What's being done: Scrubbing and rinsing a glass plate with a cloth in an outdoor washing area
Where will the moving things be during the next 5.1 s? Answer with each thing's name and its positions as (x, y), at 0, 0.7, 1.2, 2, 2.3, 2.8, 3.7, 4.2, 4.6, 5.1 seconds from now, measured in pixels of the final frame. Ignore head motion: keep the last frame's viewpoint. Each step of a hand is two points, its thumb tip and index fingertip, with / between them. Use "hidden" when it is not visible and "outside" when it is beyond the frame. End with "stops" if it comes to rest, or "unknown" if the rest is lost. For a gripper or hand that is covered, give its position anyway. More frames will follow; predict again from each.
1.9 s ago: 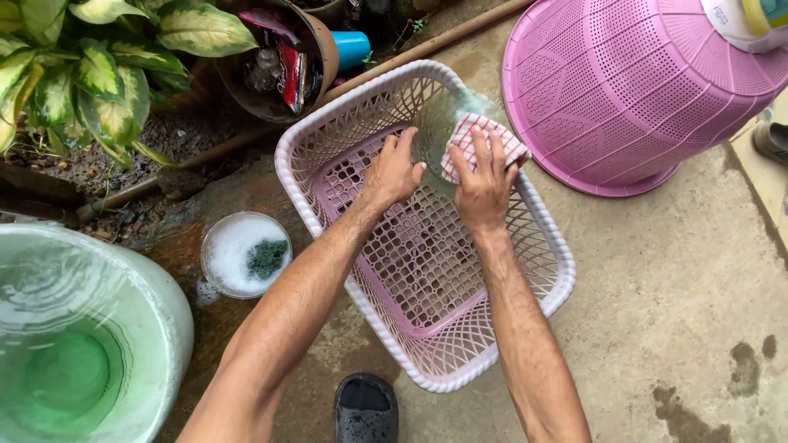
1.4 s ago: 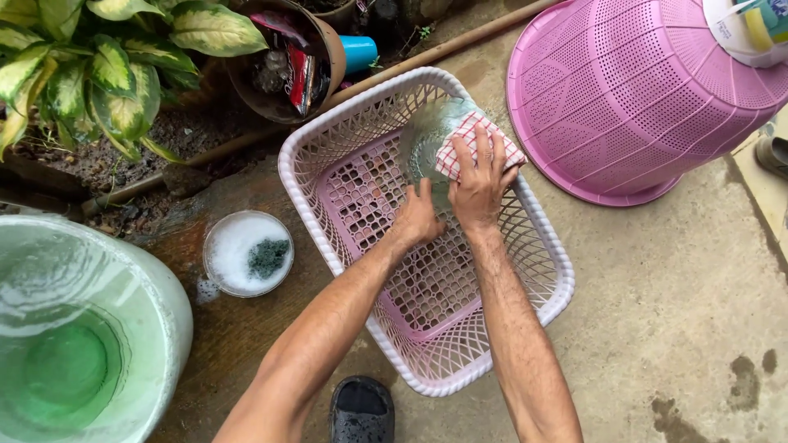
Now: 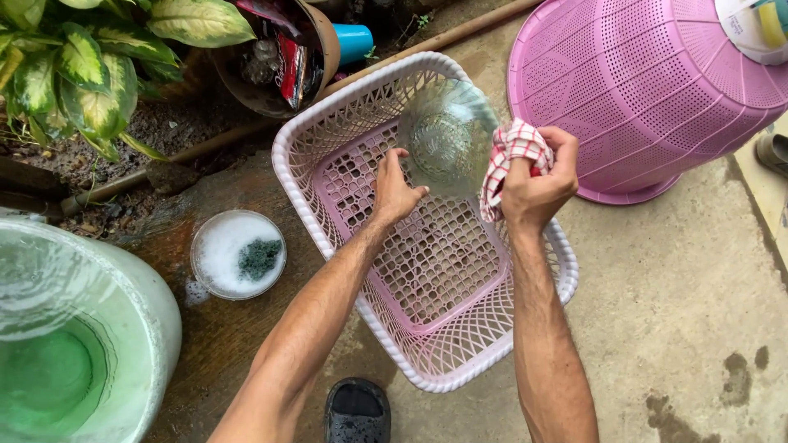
red and white checkered cloth: (512, 160) (446, 233) (450, 204) (444, 214) (432, 216) (417, 196) (196, 370) (142, 413) (254, 353) (343, 289)
clear patterned glass plate: (448, 138) (449, 138) (456, 124) stops
left hand: (427, 188)/(406, 156) (426, 199)/(406, 169) (422, 206)/(412, 160) (418, 199)/(414, 171) (423, 197)/(419, 186) (431, 209)/(417, 180) (211, 374)/(196, 277) (177, 422)/(168, 379) (244, 358)/(222, 323) (314, 302)/(297, 274)
right hand: (523, 144)/(534, 136) (442, 200)/(464, 189) (475, 178)/(482, 168) (462, 196)/(468, 197) (451, 197)/(458, 200) (438, 168)/(430, 163) (211, 315)/(201, 283) (172, 287)/(158, 281) (299, 314)/(297, 240) (385, 242)/(386, 220)

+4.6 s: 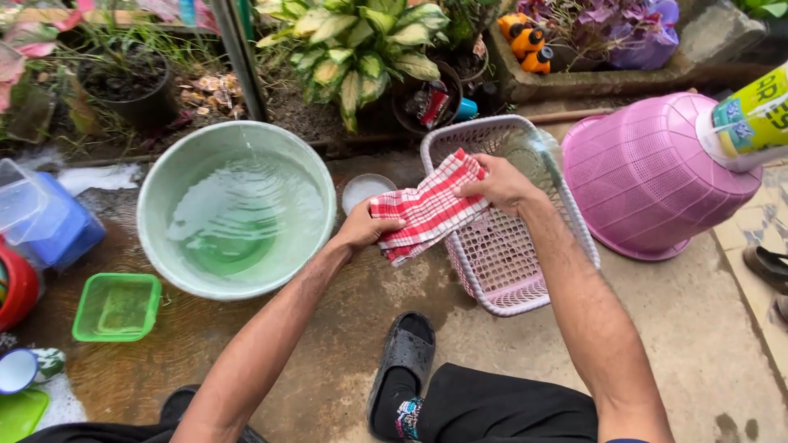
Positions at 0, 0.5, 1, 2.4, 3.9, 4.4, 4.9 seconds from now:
red and white checkered cloth: (428, 207) (435, 228) stops
green glass plate: (229, 237) (229, 237) (229, 237) (257, 218) (258, 227) (265, 232) (269, 243)
left hand: (406, 223)/(395, 205) (420, 238)/(411, 221) (267, 241)/(256, 227) (239, 229)/(218, 225) (217, 224)/(219, 220) (215, 223)/(218, 227) (287, 232)/(268, 208)
right hand: (456, 195)/(460, 164) (475, 216)/(477, 204) (311, 237)/(307, 230) (286, 192)/(287, 186) (228, 245)/(220, 212) (279, 211)/(294, 195) (281, 201)/(289, 215)

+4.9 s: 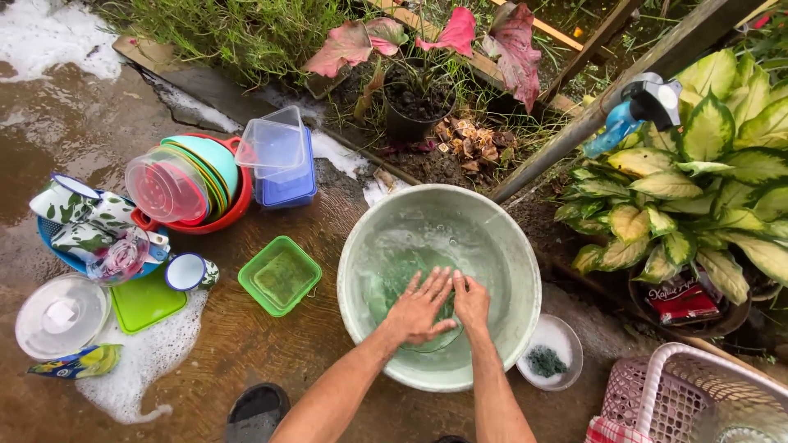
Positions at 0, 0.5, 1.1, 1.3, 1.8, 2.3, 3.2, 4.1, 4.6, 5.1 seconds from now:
green glass plate: (421, 300) (428, 279) (429, 269) (427, 273) (443, 288) (444, 283) (425, 263) (420, 289) (429, 282) (445, 286)
left hand: (459, 324)/(452, 282) (459, 318)/(460, 284) (437, 291)/(437, 262) (408, 273)/(404, 233) (406, 263)/(400, 259) (406, 258)/(400, 254) (389, 256)/(384, 254) (449, 306)/(445, 270) (433, 296)/(421, 261) (386, 309)/(379, 295)
right hand: (458, 271)/(452, 285) (470, 270)/(464, 288) (469, 266)/(469, 287) (469, 260)/(475, 281) (421, 269)/(442, 249) (406, 275)/(428, 253) (401, 280)/(409, 254) (463, 268)/(460, 270) (449, 267)/(457, 270) (486, 269)/(491, 269)

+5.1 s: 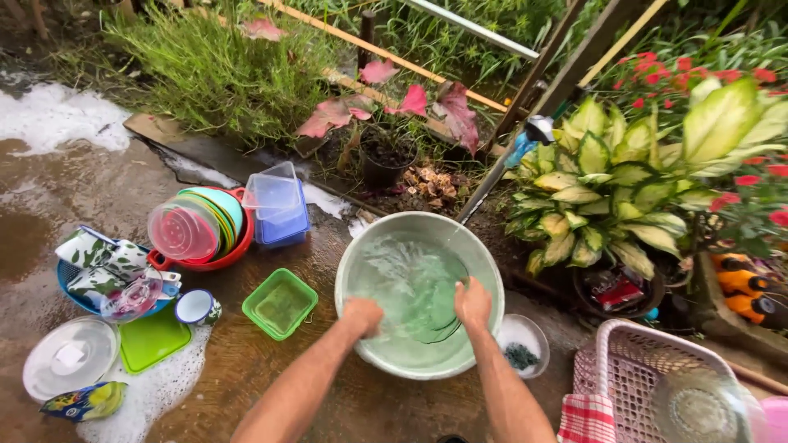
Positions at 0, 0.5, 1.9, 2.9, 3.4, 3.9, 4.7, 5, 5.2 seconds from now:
green glass plate: (428, 300) (467, 269) (419, 308) (438, 258) (454, 228) (461, 224) (464, 235) (459, 240) (462, 251)
left hand: (378, 334)/(371, 322) (426, 260)/(416, 256) (428, 297)/(417, 268) (452, 267)/(438, 265) (477, 228)/(455, 192) (494, 259)/(494, 222) (441, 212)/(427, 193) (433, 215)/(432, 221) (430, 221)/(438, 229)
right hand: (461, 282)/(465, 283) (492, 255)/(483, 234) (447, 284)/(446, 301) (473, 239)/(453, 243) (496, 228)/(490, 217) (501, 224)/(494, 214) (505, 218)/(490, 211) (461, 226)/(484, 205) (429, 236)/(430, 209)

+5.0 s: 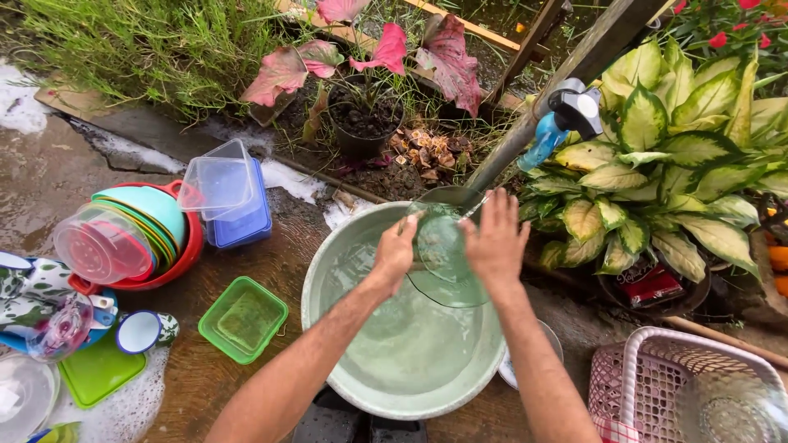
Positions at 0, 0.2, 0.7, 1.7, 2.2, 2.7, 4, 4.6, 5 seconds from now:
green glass plate: (453, 246) (458, 256) (429, 235) (430, 220) (463, 274) (427, 237) (460, 231) (456, 235) (464, 239)
left hand: (418, 217)/(419, 218) (415, 221)/(427, 226) (394, 208)/(396, 203) (379, 212)/(388, 197) (414, 238)/(427, 239) (379, 210)/(387, 201) (472, 249)/(458, 204) (480, 269)/(490, 228) (483, 298)/(491, 259)
right hand: (457, 220)/(487, 190) (416, 237)/(416, 202) (411, 271)/(412, 234) (394, 310)/(404, 259) (416, 239)/(425, 203) (407, 279)/(411, 243) (508, 225)/(498, 212) (511, 227)/(500, 217) (520, 235)/(512, 226)

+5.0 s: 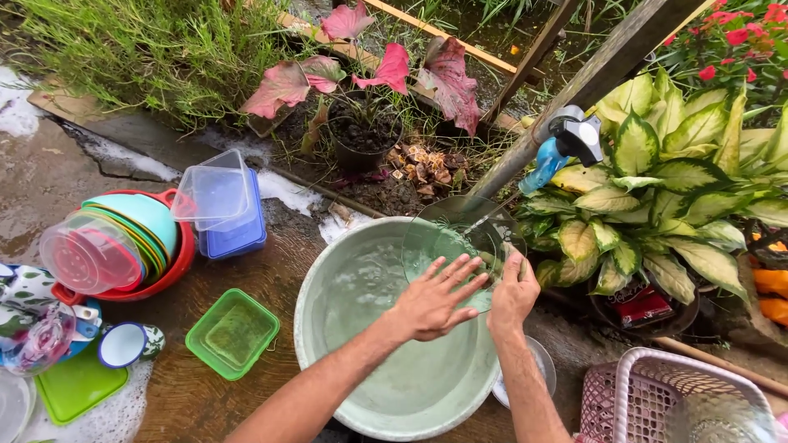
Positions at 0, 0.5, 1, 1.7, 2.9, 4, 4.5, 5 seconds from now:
green glass plate: (461, 255) (451, 265) (447, 275) (451, 279) (445, 276) (418, 232) (424, 257) (441, 282)
left hand: (480, 314)/(488, 276) (463, 280)/(459, 234) (470, 260)/(474, 219) (443, 235)/(426, 187) (407, 239)/(415, 252) (379, 215)/(390, 207) (388, 233)/(392, 230) (397, 244)/(407, 244)
right hand: (516, 253)/(509, 243) (495, 252)/(483, 241) (494, 254)/(481, 246) (494, 261)/(477, 250) (426, 245)/(448, 213) (425, 294)/(434, 245) (435, 279)/(447, 244) (403, 281)/(412, 239)

